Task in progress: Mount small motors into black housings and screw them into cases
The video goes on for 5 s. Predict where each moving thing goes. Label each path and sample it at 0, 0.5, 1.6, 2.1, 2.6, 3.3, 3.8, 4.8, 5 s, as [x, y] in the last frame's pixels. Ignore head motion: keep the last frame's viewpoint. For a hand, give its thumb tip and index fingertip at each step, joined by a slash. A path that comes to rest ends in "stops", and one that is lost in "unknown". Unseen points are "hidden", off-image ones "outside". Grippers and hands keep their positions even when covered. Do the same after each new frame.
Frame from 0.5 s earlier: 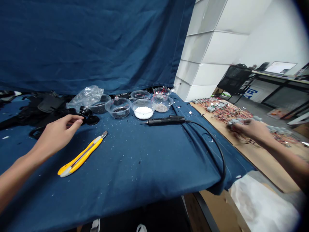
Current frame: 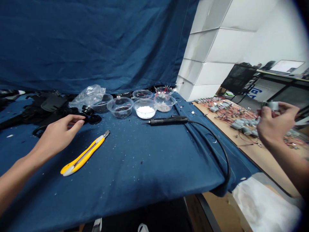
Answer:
small silver motor with red wires: [272, 106] [240, 91] [146, 132] [147, 130] [159, 119] [148, 138] [147, 139] hidden hidden
yellow utility knife: [85, 154] [85, 154] [85, 154] [85, 154] [85, 154] [85, 154] [85, 154] [89, 152] [93, 151]
tiny white plastic piece: hidden hidden hidden hidden hidden [138, 124] [136, 130] [131, 142] [132, 142]
left hand: [84, 123]/[85, 119] [94, 126]/[94, 122] [114, 92]/[115, 94] [144, 114]/[146, 114] [146, 112]/[147, 111] [138, 125]/[139, 124] [134, 140]/[135, 142] [93, 154]/[90, 144] [97, 155]/[96, 145]
right hand: [260, 110]/[278, 103] [218, 103]/[226, 91] [144, 135]/[142, 131] [146, 132]/[142, 127] [158, 119]/[155, 115] [149, 140]/[142, 136] [147, 133]/[149, 149] [145, 149]/[151, 150] [135, 140]/[134, 140]

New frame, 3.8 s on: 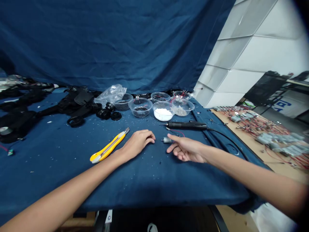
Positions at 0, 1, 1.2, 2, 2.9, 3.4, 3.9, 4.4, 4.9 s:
small silver motor with red wires: [167, 140] hidden hidden [178, 145] stops
yellow utility knife: [110, 147] [113, 144] [117, 144] [134, 153] [134, 154] [135, 155] [134, 156] [135, 157] [120, 142]
tiny white plastic piece: [157, 130] [151, 141] [152, 141] [149, 142] stops
left hand: [154, 140]/[154, 141] [117, 147]/[114, 138] [120, 148]/[119, 139] [134, 158]/[136, 145] [132, 160]/[135, 148] [128, 167]/[136, 151] [133, 164]/[135, 148] [133, 165]/[136, 150] [115, 154]/[120, 138]
right hand: [167, 134]/[168, 150] [166, 149]/[171, 151] [154, 139]/[153, 139] [153, 142]/[152, 144] stops

